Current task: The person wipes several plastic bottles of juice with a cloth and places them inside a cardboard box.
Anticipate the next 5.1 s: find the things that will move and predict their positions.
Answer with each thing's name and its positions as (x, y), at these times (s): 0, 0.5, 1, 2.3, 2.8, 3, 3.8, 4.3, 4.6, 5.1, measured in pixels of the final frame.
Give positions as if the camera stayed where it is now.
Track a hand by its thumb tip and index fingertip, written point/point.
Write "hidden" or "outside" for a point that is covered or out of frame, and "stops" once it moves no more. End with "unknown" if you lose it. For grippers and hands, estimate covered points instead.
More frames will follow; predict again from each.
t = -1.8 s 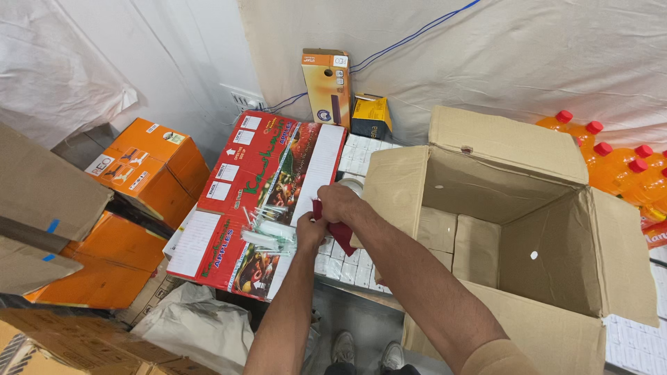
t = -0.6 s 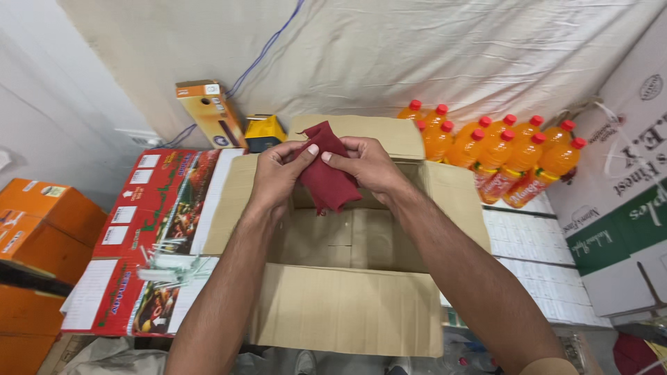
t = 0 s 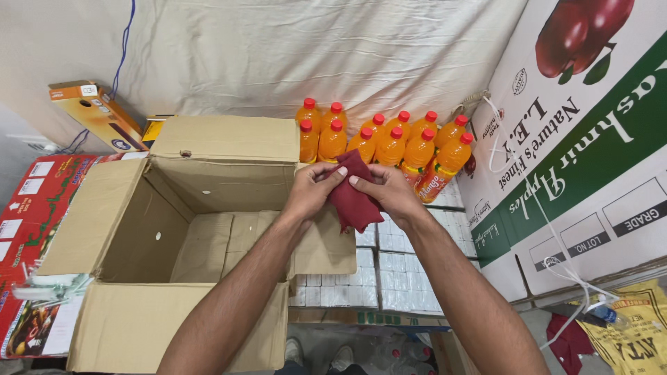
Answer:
dark red cloth: (353, 194) (360, 210) (323, 226) (324, 162) (338, 171) (352, 171) (406, 211) (420, 200) (417, 185) (394, 180)
mango juice bottle: (307, 145) (307, 145) (307, 145) (302, 140) (305, 156) (318, 152) (381, 211) (393, 198) (393, 200) (383, 203)
left hand: (348, 169)/(344, 167) (366, 186)/(354, 167) (341, 189)/(328, 174) (307, 110)/(298, 126) (322, 114)/(305, 130) (330, 105)/(318, 120) (392, 159)/(398, 165) (392, 195)/(391, 181) (401, 214)/(384, 180) (402, 215)/(382, 185)
right hand: (344, 180)/(346, 170) (350, 195)/(349, 188) (313, 204)/(313, 189) (303, 128)/(298, 130) (321, 137)/(320, 141) (329, 144)/(329, 143) (386, 188)/(386, 176) (415, 173)/(414, 181) (421, 166)/(424, 155) (384, 175)/(389, 160)

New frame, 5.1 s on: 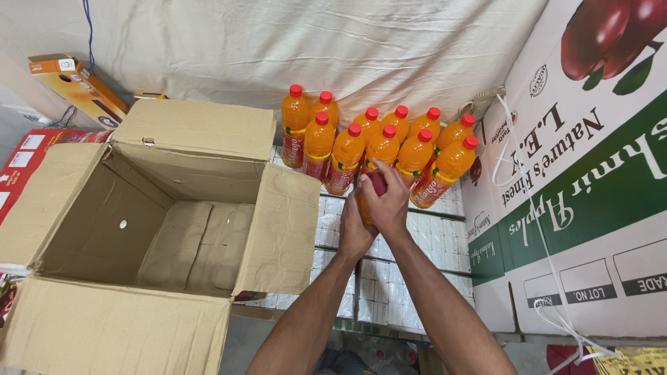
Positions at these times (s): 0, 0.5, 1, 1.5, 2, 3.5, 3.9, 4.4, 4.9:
dark red cloth: (376, 184) (381, 210) (391, 239) (374, 202) (380, 210) (364, 197) (391, 191) (411, 222) (369, 199)
mango juice bottle: (366, 206) (365, 208) (370, 211) (364, 216) (370, 200) (367, 208) (366, 205) (354, 194) (357, 202)
left hand: (384, 222)/(364, 187) (378, 217)/(356, 187) (373, 190)/(360, 169) (336, 174)/(353, 176) (363, 173)/(354, 170) (343, 162)/(373, 175) (337, 164)/(370, 174) (308, 164)/(343, 165) (329, 153)/(367, 159)
right hand: (364, 178)/(372, 160) (385, 200)/(388, 177) (393, 212)/(378, 204) (370, 211)/(370, 186) (369, 217)/(386, 190) (358, 212)/(358, 193) (390, 202)/(378, 190) (393, 237)/(428, 210) (363, 209)/(359, 182)

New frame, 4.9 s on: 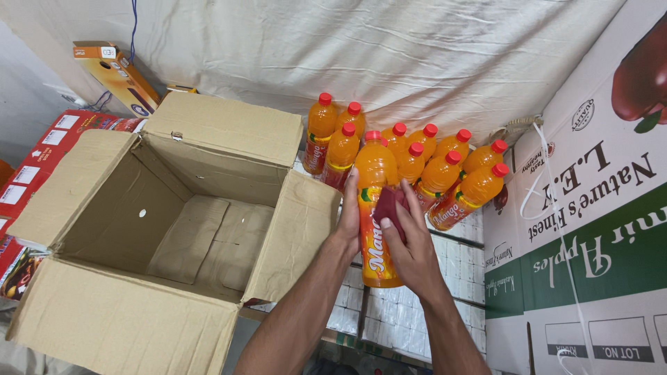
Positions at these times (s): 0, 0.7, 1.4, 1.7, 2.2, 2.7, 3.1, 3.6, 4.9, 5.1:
dark red cloth: (390, 209) (397, 264) (378, 274) stops
mango juice bottle: (377, 211) (366, 223) (385, 207) (378, 161) (225, 122) (176, 165) (184, 173) (179, 165) (178, 179) (178, 179)
left hand: (355, 159)/(391, 169) (343, 186)/(364, 195) (378, 175)/(384, 166) (359, 129)/(363, 122) (140, 88)/(165, 75) (110, 149)/(134, 127) (138, 155)/(143, 142) (116, 143)/(138, 141) (313, 155)/(321, 138) (342, 162)/(346, 145)
right hand: (384, 219)/(383, 191) (391, 251)/(387, 232) (395, 211)/(407, 187) (381, 170)/(398, 137) (188, 139)/(206, 89) (141, 180)/(163, 135) (150, 186)/(163, 155) (148, 188)/(172, 160) (316, 168)/(314, 151) (353, 172)/(349, 156)

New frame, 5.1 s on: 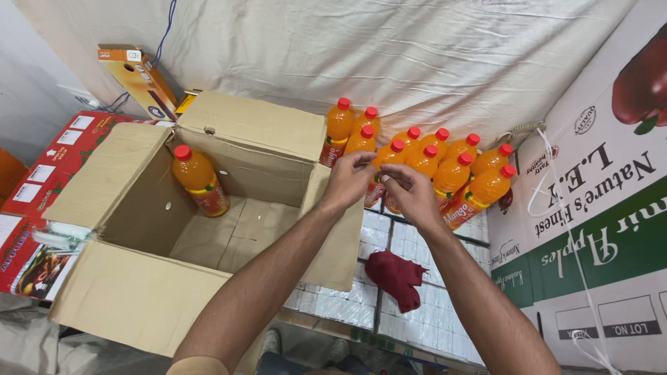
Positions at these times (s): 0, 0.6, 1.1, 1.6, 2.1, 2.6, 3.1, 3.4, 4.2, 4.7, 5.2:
dark red cloth: (395, 277) (395, 277) (395, 277) (395, 277) (395, 277) (420, 278) (440, 202) (458, 192) (461, 197) (457, 187) (452, 182)
mango juice bottle: (360, 145) (361, 152) (361, 170) (402, 190) (407, 221) (411, 218) (419, 223) (429, 229) (431, 250) (422, 243) (426, 241)
left hand: (373, 169)/(376, 153) (363, 158)/(349, 139) (368, 177)/(350, 151) (420, 193)/(391, 163) (428, 232)/(402, 199) (434, 229)/(408, 195) (461, 226)/(445, 197) (465, 236)/(445, 191) (453, 219)/(441, 203) (410, 192)/(415, 184) (428, 188)/(406, 183)
right hand: (384, 179)/(380, 163) (364, 142)/(366, 120) (364, 157)/(363, 142) (406, 176)/(407, 159) (441, 230)/(435, 222) (430, 269)/(431, 254) (438, 201)/(448, 188) (440, 166)/(444, 183) (464, 196)/(460, 180) (454, 210)/(452, 186) (435, 199)/(455, 170)

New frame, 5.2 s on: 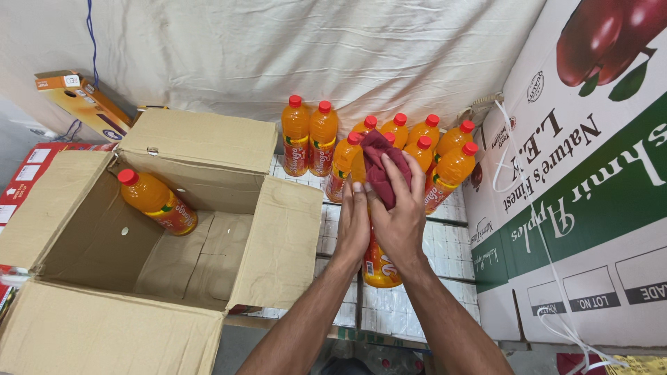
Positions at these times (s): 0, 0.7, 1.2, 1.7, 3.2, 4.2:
dark red cloth: (382, 167) (361, 167) (355, 217) (371, 192) (402, 150) (369, 249)
mango juice bottle: (377, 229) (384, 232) (358, 202) (355, 199) (371, 213) (340, 186)
left hand: (358, 177)/(348, 172) (351, 171)/(377, 166) (338, 182)/(381, 188) (327, 175)/(351, 165) (350, 185)/(380, 197) (314, 167)/(354, 162)
right hand: (369, 186)/(383, 154) (360, 190)/(350, 161) (372, 245)/(353, 216) (378, 207)/(371, 180) (398, 159)/(386, 162) (366, 270)/(375, 241)

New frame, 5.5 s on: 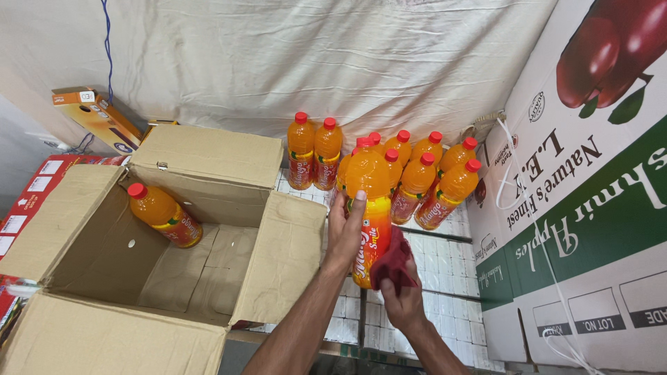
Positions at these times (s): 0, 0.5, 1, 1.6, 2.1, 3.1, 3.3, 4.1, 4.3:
dark red cloth: (394, 262) (375, 301) stops
mango juice bottle: (368, 214) (366, 205) (284, 167) (176, 199) (198, 216) (200, 225) stops
left hand: (360, 193)/(363, 181) (387, 208)/(352, 178) (278, 202)/(237, 133) (144, 215)/(127, 183) (169, 222)/(162, 193) (168, 191)/(178, 171) (204, 181)/(212, 160) (359, 182)/(341, 158) (366, 182)/(334, 157)
right hand: (384, 276)/(390, 246) (394, 245)/(391, 212) (269, 178)/(278, 128) (120, 217)/(140, 169) (162, 224)/(176, 190) (176, 208)/(180, 189) (220, 190)/(211, 176) (363, 165)/(366, 147) (351, 162)/(353, 144)

